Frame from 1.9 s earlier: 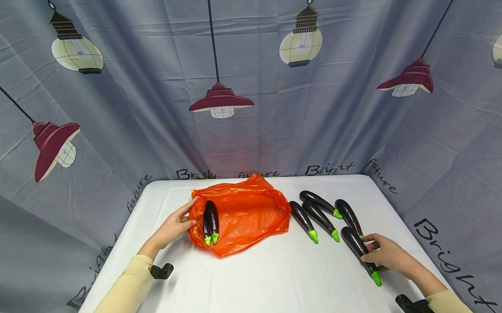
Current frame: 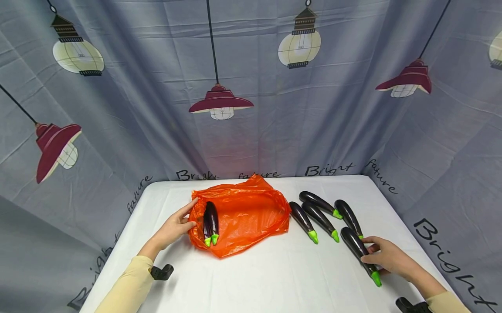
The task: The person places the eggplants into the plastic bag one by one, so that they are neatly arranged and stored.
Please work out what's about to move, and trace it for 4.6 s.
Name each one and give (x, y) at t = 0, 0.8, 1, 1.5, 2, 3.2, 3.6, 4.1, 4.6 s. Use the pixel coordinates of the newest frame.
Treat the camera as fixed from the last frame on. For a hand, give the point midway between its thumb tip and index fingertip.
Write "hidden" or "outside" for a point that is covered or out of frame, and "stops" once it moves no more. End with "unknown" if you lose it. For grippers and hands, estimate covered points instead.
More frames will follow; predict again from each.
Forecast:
dark purple eggplant with green stem: (359, 253) (359, 234) (349, 225) (316, 219) (292, 216) (246, 222) (235, 218) (229, 215) (225, 214)
right hand: (366, 251) (366, 233) (357, 225) (325, 215) (300, 213) (252, 218) (242, 215) (235, 211) (232, 211)

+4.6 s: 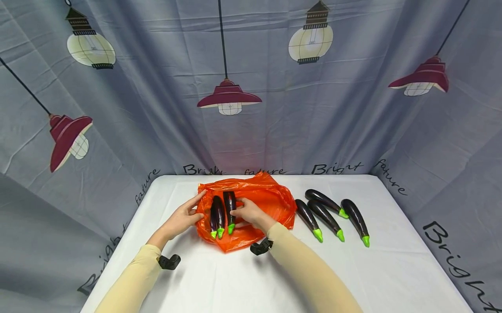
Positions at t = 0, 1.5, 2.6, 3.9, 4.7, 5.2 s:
right hand: (237, 207) (237, 209) (246, 211) (278, 205) (317, 199) (339, 199)

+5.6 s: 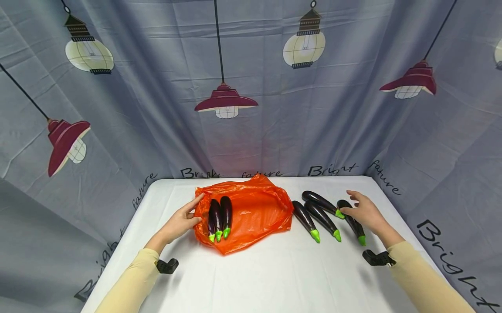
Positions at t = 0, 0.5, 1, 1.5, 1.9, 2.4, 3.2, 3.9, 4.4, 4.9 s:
right hand: (349, 201) (359, 205) (360, 206) (360, 211) (360, 215) (361, 215) (360, 216) (360, 216) (360, 216) (365, 207)

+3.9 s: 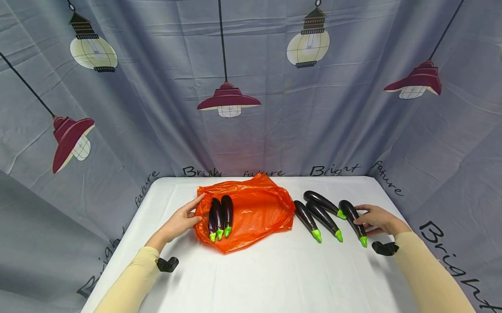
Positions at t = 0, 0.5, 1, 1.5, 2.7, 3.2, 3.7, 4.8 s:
dark purple eggplant with green stem: (355, 221) (354, 221) (359, 214) (343, 201) (291, 205) (274, 213) (258, 217) (242, 211)
right hand: (361, 216) (362, 216) (367, 208) (350, 197) (297, 200) (279, 208) (261, 213) (248, 206)

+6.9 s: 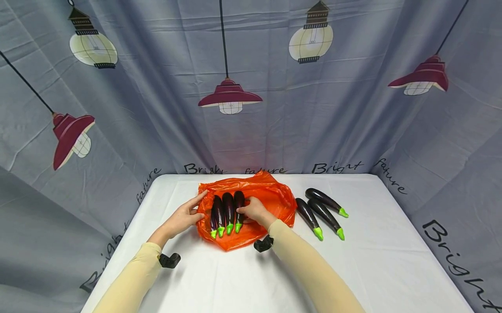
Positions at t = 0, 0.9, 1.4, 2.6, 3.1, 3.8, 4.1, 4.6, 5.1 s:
right hand: (245, 206) (253, 208) (270, 203) (317, 189) (329, 187) (333, 186) (332, 189) (330, 196) (333, 197)

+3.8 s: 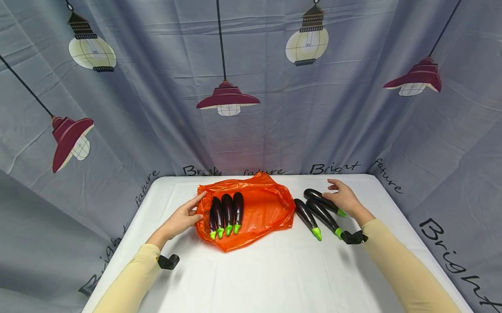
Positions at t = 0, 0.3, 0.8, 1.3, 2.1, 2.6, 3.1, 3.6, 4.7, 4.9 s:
dark purple eggplant with green stem: (323, 200) (323, 200) (323, 200) (323, 200) (323, 200) (323, 200) (322, 197) (324, 196) (320, 184) (316, 184)
right hand: (331, 186) (329, 190) (328, 196) (331, 198) (329, 198) (329, 198) (329, 198) (332, 196) (326, 183) (322, 182)

